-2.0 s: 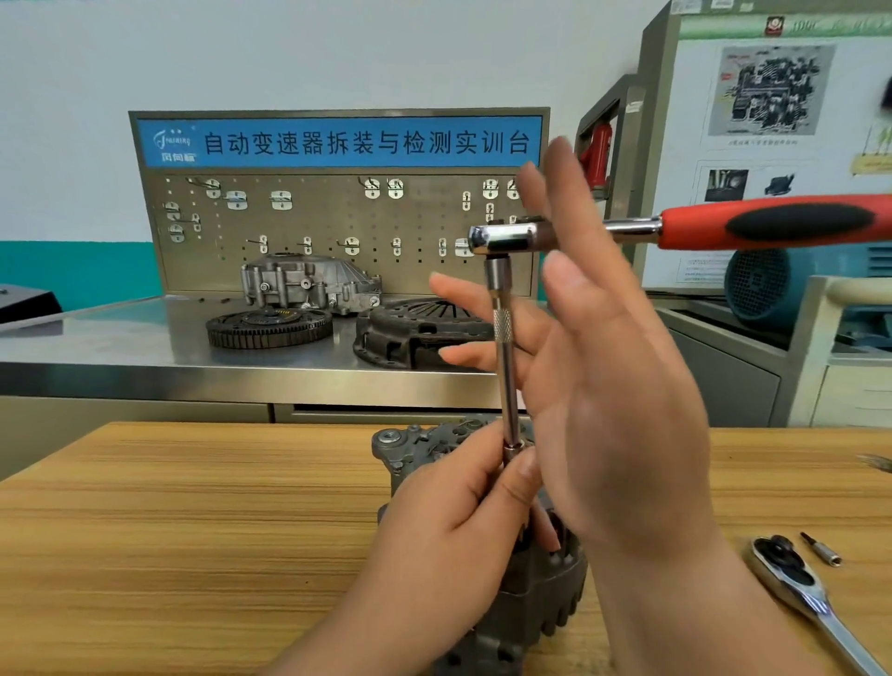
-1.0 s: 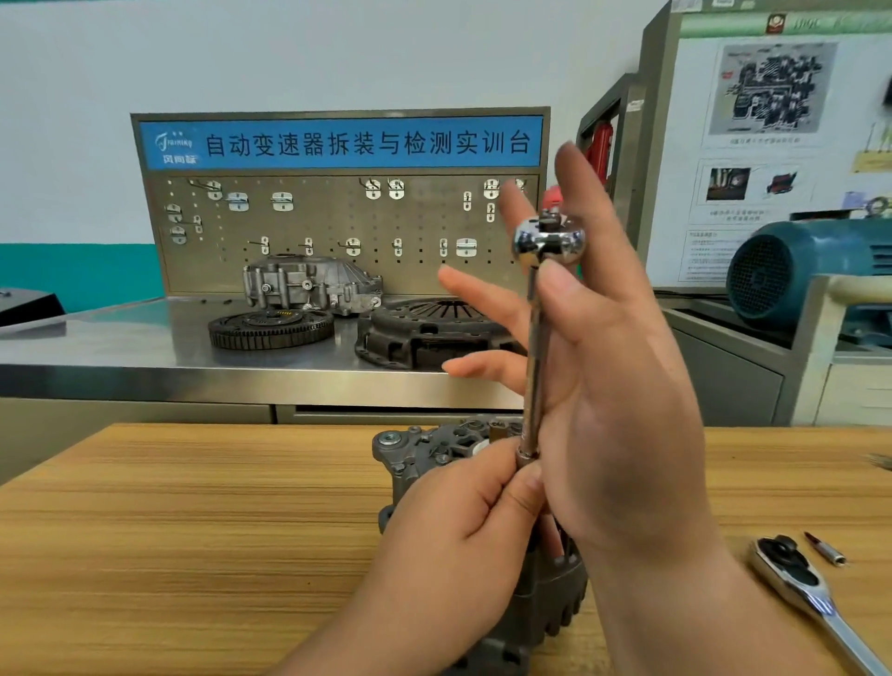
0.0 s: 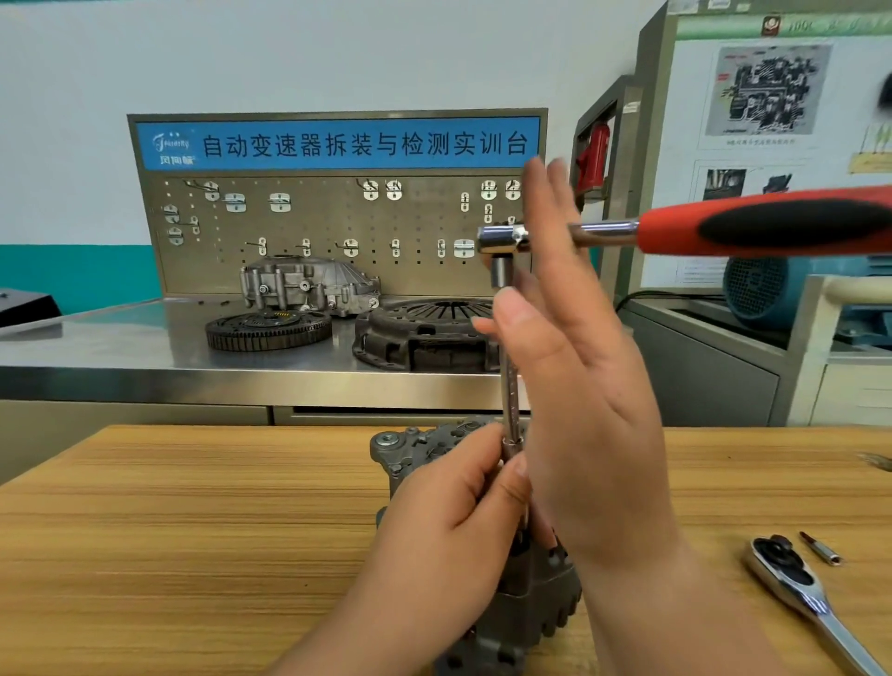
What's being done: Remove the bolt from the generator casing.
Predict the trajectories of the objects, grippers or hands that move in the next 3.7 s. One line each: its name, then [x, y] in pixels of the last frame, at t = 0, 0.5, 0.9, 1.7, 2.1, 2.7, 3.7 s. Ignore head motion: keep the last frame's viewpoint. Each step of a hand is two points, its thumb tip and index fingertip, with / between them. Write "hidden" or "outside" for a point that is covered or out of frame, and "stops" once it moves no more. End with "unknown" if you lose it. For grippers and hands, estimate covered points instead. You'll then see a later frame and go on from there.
red-handled ratchet wrench with extension and socket: [651, 231] [650, 230] [649, 223] [648, 225] [666, 216] [674, 221] [634, 224]
left hand: [533, 461]/[550, 473] [528, 446]/[562, 496] [540, 462]/[566, 474] [534, 443]/[549, 481] [534, 428]/[551, 465] [539, 436]/[550, 476] [540, 445]/[560, 487]
right hand: [500, 295]/[528, 154] [499, 296]/[526, 153] [513, 302]/[578, 150] [510, 298]/[537, 161] [528, 298]/[528, 174] [524, 297]/[535, 169] [521, 289]/[566, 164]

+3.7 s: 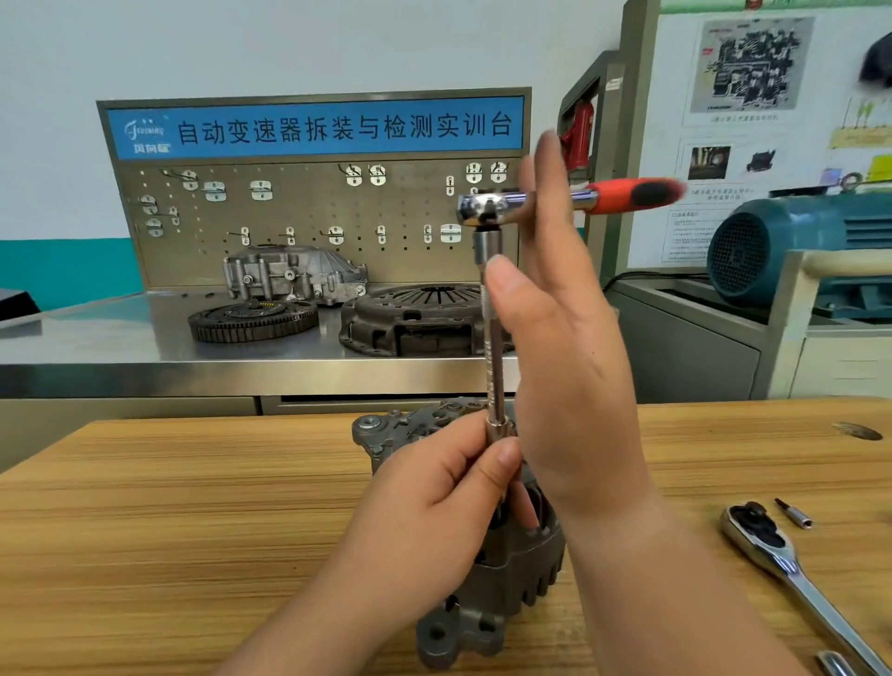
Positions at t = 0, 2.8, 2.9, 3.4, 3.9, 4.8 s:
red-handled ratchet wrench with extension and socket: [598, 197] [645, 188] [622, 193] [605, 187] [616, 182] [550, 187]
left hand: [514, 420]/[536, 461] [507, 420]/[526, 446] [511, 421]/[522, 455] [511, 430]/[519, 464] [511, 419]/[525, 456] [495, 449]/[569, 477]
right hand: [484, 264]/[529, 137] [488, 270]/[488, 157] [490, 270]/[495, 151] [484, 271]/[493, 147] [489, 267]/[497, 134] [449, 286]/[478, 150]

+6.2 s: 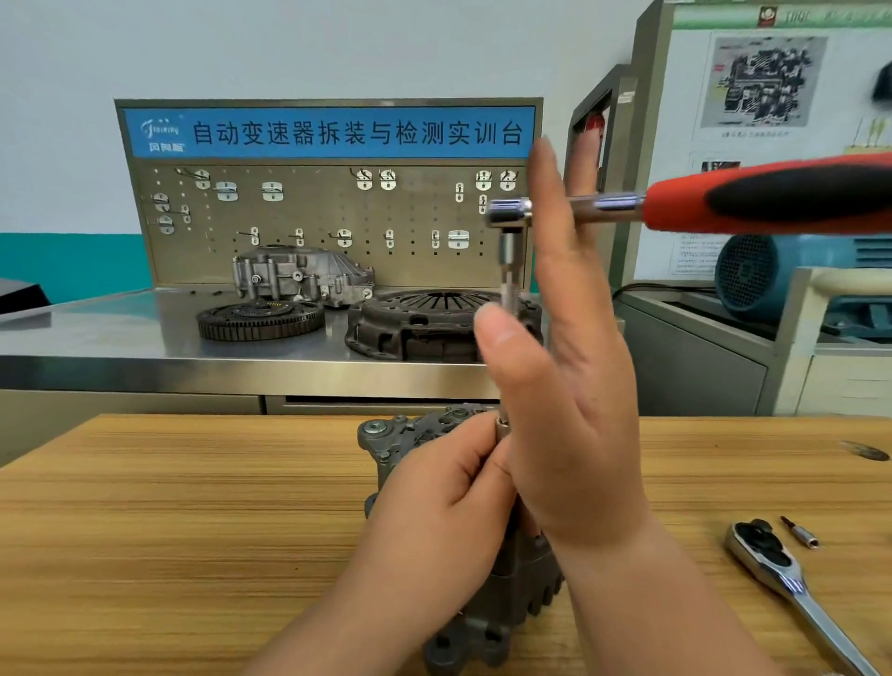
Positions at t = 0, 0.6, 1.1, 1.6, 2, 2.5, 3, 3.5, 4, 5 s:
red-handled ratchet wrench with extension and socket: [655, 206] [660, 205] [719, 236] [680, 203] [553, 208] [685, 208] [666, 197] [643, 186] [631, 193] [548, 204]
left hand: [514, 449]/[534, 483] [520, 433]/[528, 465] [543, 455]/[541, 422] [575, 461]/[564, 409] [526, 461]/[544, 412] [554, 453]/[565, 410] [551, 455]/[558, 424] [547, 458]/[551, 420] [548, 466]/[551, 402] [546, 461]/[550, 428]
right hand: [476, 299]/[522, 150] [538, 284]/[507, 164] [532, 139]/[491, 165] [597, 140]/[494, 185] [485, 195]/[458, 214] [544, 174]/[511, 193] [567, 163]/[533, 140] [552, 171]/[510, 182] [579, 175]/[532, 183] [569, 186]/[521, 179]

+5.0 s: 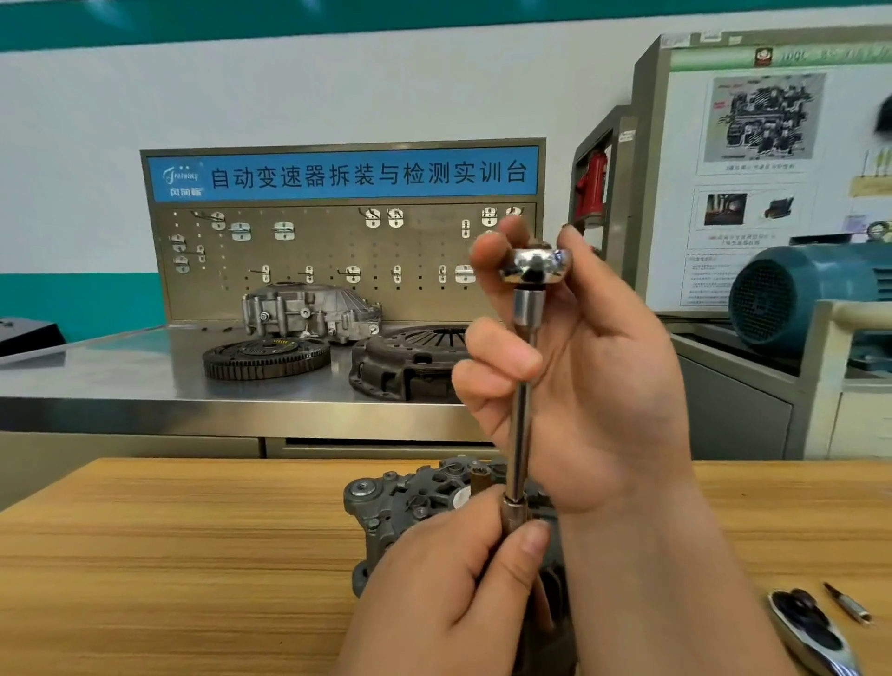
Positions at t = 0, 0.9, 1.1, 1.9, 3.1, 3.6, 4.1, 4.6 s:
red-handled ratchet wrench with extension and socket: [538, 256] [654, 246] [605, 252] [615, 242] [690, 249] [683, 254] [663, 243] [678, 245]
left hand: [543, 548]/[551, 497] [546, 533]/[557, 508] [547, 550]/[570, 497] [543, 512]/[555, 488] [555, 522]/[551, 513] [548, 528]/[552, 510] [545, 523]/[557, 506] [541, 525]/[552, 502]
right hand: [560, 237]/[507, 232] [516, 235]/[490, 230] [556, 233]/[506, 218] [510, 250]/[481, 245] [545, 234]/[527, 234] [546, 237]/[534, 231] [528, 239]/[511, 244] [531, 237]/[515, 215]

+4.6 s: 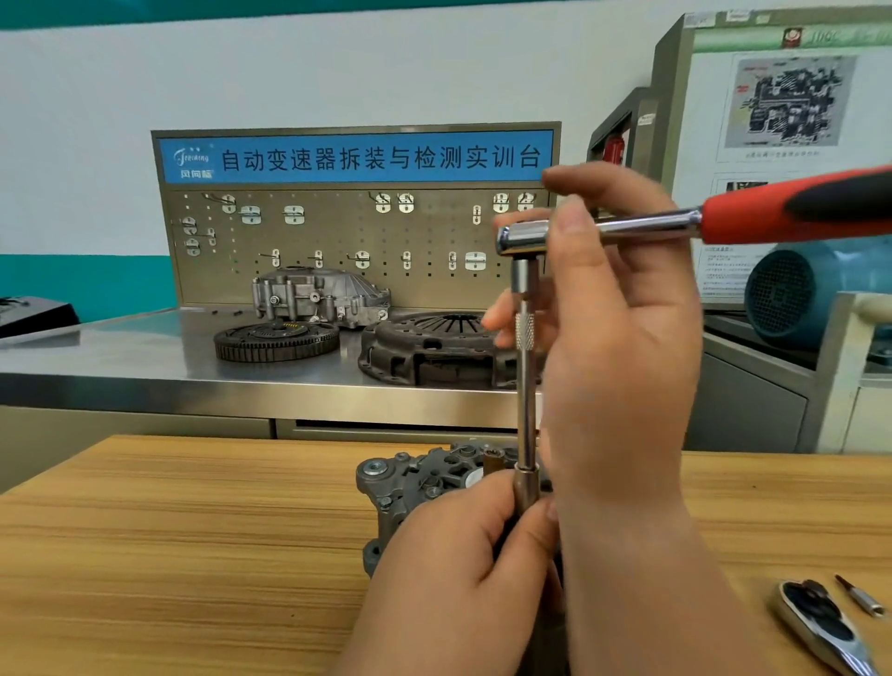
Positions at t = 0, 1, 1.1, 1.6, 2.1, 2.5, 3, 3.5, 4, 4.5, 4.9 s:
red-handled ratchet wrench with extension and socket: [714, 219] [661, 224] [713, 220] [702, 220] [701, 222] [687, 233] [679, 241] [688, 235] [673, 244] [674, 252] [690, 217]
left hand: [558, 505]/[568, 483] [563, 516]/[574, 492] [561, 501]/[567, 479] [558, 507]/[566, 480] [551, 525]/[557, 478] [558, 513]/[572, 476] [562, 517]/[565, 479] [563, 518]/[562, 490] [568, 513]/[571, 493] [571, 521]/[566, 484] [573, 513]/[561, 484]
right hand: [558, 210]/[542, 186] [563, 203]/[542, 200] [554, 203]/[562, 182] [538, 210]/[534, 147] [536, 202]/[514, 148] [585, 202]/[492, 164] [603, 181]/[494, 159] [605, 194]/[494, 147] [603, 189]/[496, 157] [618, 197]/[509, 170] [543, 202]/[508, 138]

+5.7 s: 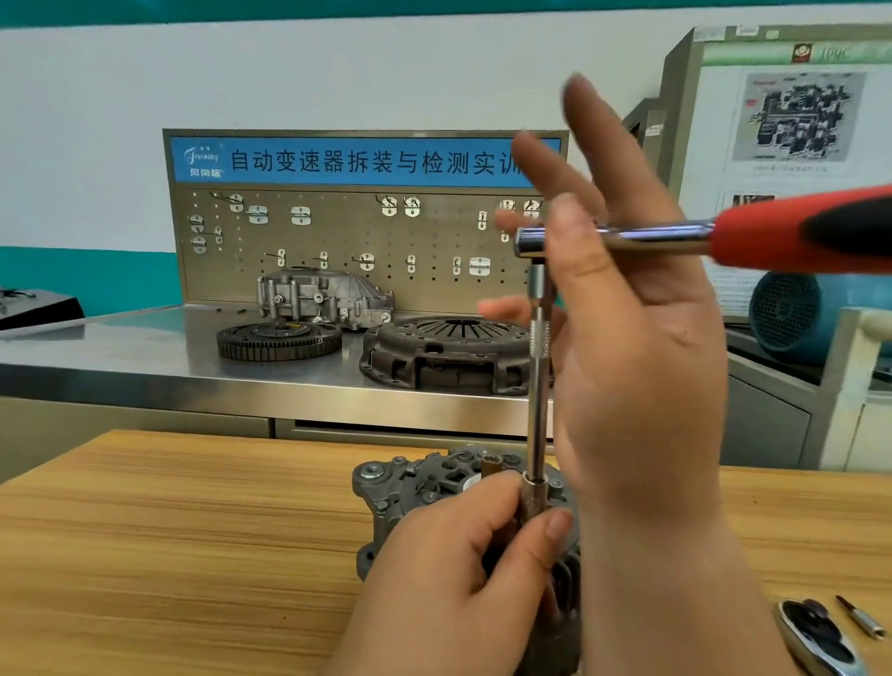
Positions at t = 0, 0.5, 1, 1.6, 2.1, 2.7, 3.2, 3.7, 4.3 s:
red-handled ratchet wrench with extension and socket: [723, 237] [722, 233] [670, 240] [722, 244] [730, 237] [647, 237] [582, 233] [712, 242] [698, 233]
left hand: [575, 534]/[556, 508] [575, 527]/[570, 496] [563, 532]/[565, 477] [567, 522]/[566, 478] [554, 543]/[548, 484] [569, 529]/[557, 500] [565, 523]/[554, 490] [569, 525]/[558, 489] [569, 541]/[566, 498]
right hand: [557, 193]/[565, 89] [591, 187]/[519, 126] [589, 207]/[504, 160] [548, 199]/[562, 82] [556, 205]/[550, 105] [527, 212]/[535, 110] [501, 228]/[517, 122] [557, 202]/[565, 107] [576, 209]/[566, 128]

